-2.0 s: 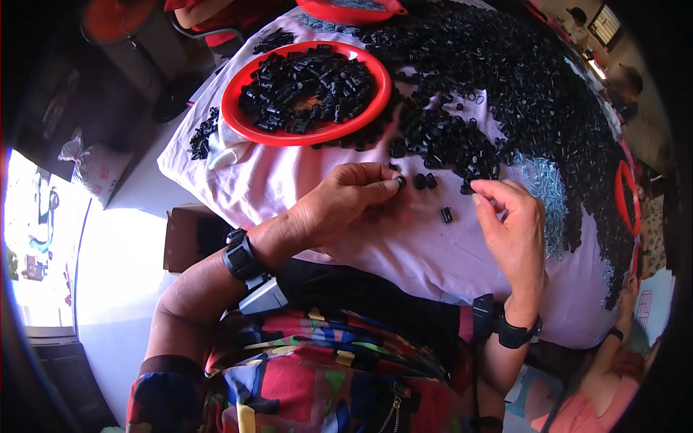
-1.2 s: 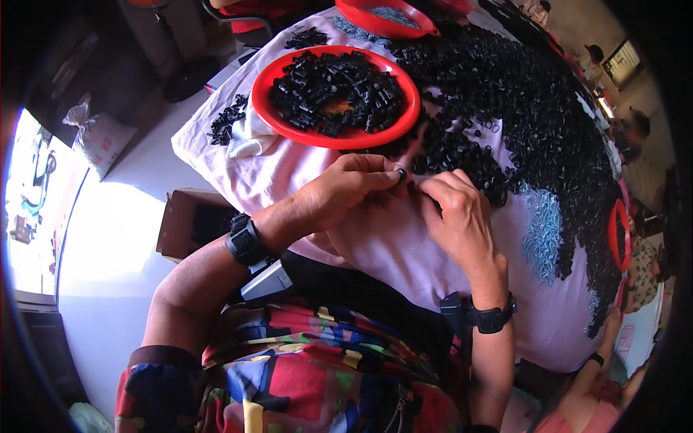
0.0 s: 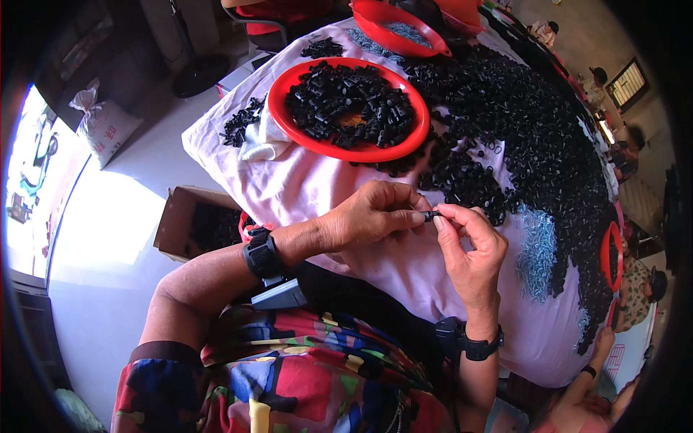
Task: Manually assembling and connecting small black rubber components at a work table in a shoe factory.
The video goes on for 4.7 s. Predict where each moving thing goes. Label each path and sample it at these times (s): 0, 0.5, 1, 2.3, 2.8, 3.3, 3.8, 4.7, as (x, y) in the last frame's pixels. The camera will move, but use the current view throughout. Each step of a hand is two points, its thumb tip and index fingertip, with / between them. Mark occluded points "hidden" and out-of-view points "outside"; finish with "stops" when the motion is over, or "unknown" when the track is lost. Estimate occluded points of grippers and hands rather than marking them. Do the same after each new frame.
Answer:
left hand: (422, 218)/(430, 216) (421, 232)/(424, 229) (419, 234)/(420, 225) (429, 216)/(434, 230) (428, 223)/(439, 241) (429, 213)/(443, 233) (428, 229)/(430, 230) (350, 104)/(373, 114)
right hand: (440, 220)/(441, 206) (440, 228)/(440, 219) (439, 229)/(440, 218) (420, 237)/(432, 200) (428, 237)/(435, 207) (428, 230)/(438, 205) (427, 239)/(430, 207) (474, 221)/(485, 196)

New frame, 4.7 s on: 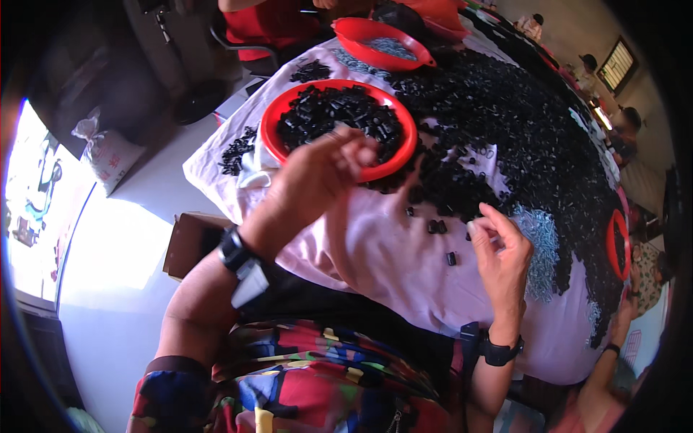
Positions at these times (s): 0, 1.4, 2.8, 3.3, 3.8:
left hand: (341, 127)/(364, 135) (403, 211)/(414, 205) (447, 219)/(448, 210) (274, 138)/(273, 127) (237, 144)/(237, 130)
right hand: (471, 230)/(480, 204) (496, 244)/(498, 237) (495, 242)/(496, 235) (498, 245)/(497, 236) (522, 262)/(524, 260)

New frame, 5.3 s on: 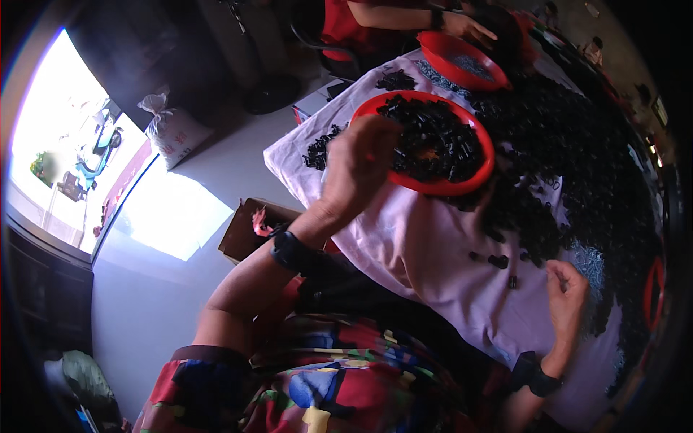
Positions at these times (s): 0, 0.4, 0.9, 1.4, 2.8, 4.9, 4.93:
small black rubber cylinder: hidden hidden (358, 129) (476, 197) hidden hidden hidden
left hand: (390, 140)/(396, 132) (330, 149)/(330, 140) (352, 128)/(360, 126) (470, 189)/(485, 187) (444, 143)/(461, 153) (489, 255)/(499, 255) (490, 256)/(499, 256)
right hand: (551, 272)/(548, 264) (550, 273)/(547, 264) (549, 275)/(547, 266) (549, 276)/(550, 264) (562, 269)/(567, 260) (508, 272)/(507, 261) (509, 271)/(508, 259)

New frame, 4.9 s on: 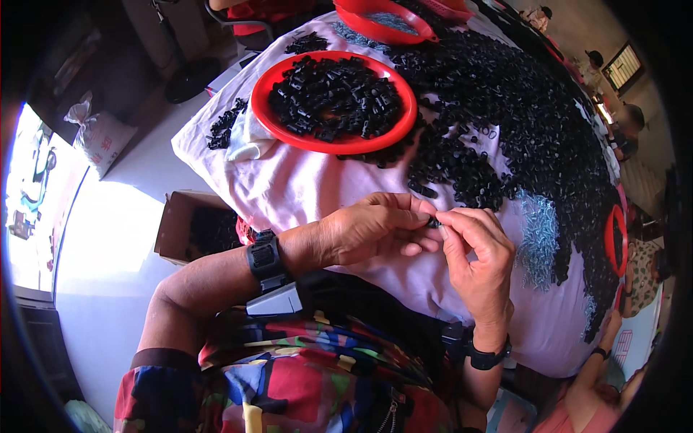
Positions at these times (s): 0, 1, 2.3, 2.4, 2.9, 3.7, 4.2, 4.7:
left hand: (422, 214)/(434, 213) (422, 206)/(436, 217) (420, 216)/(429, 215) (422, 218)/(429, 217) (422, 220)/(428, 218) (421, 225)/(423, 219) (416, 232)/(417, 221) (423, 217)/(422, 221)
right hand: (447, 229)/(443, 217) (446, 228)/(438, 202) (440, 218)/(434, 203) (441, 218)/(434, 203) (441, 222)/(438, 211) (438, 225)/(438, 212) (437, 229)/(437, 220) (429, 232)/(431, 195)

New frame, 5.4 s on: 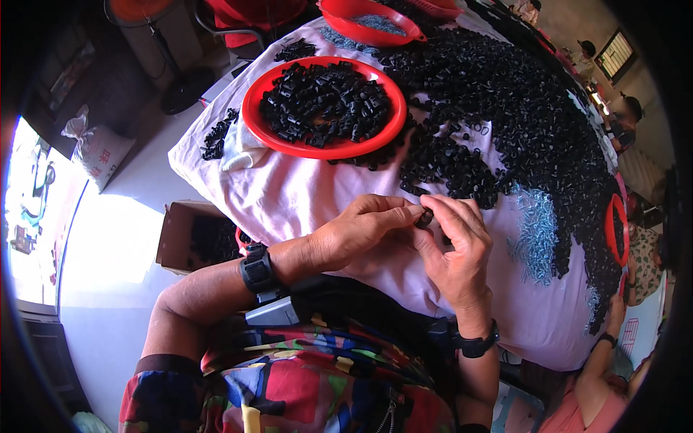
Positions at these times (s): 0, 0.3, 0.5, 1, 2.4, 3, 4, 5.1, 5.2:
small black rubber cylinder: (424, 218) (428, 220) (430, 221) (439, 219) hidden hidden hidden hidden hidden
left hand: (416, 211)/(426, 224) (411, 213)/(426, 230) (411, 214)/(426, 229) (411, 210)/(428, 226) (385, 136)/(377, 99) (434, 253)/(454, 244) (490, 328)/(492, 328) (422, 251)/(427, 242) (424, 236)/(429, 228)
right hand: (418, 229)/(425, 196) (422, 228)/(429, 200) (422, 225)/(430, 201) (429, 221)/(441, 199) outside (525, 241)/(530, 231) (486, 299)/(500, 287) (500, 298)/(504, 294) (507, 291)/(510, 287)

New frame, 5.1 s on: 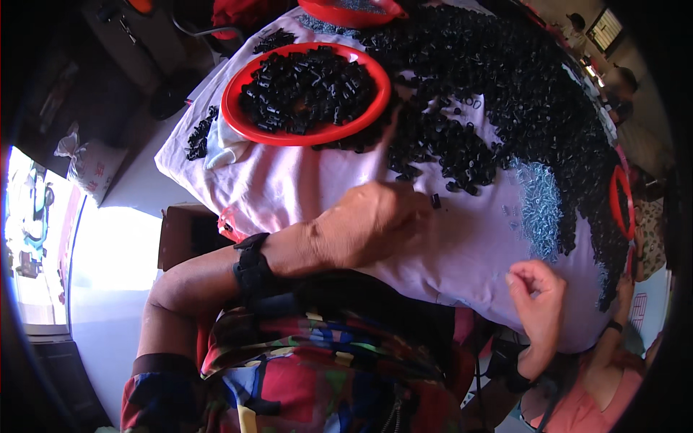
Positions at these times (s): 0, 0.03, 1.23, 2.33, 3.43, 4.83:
small black rubber cylinder: (435, 201) (435, 201) (425, 204) (386, 164) (407, 184) (412, 199)
left hand: (419, 233)/(424, 223) (419, 217)/(424, 208) (410, 196)/(427, 202) (377, 164)/(388, 166) (397, 185)/(412, 183) (405, 205)/(408, 201)
right hand: (506, 278)/(510, 274) (513, 271)/(516, 266) (439, 205)/(438, 196) (452, 199)/(449, 173) (424, 187)/(414, 170) (423, 202)/(421, 190)

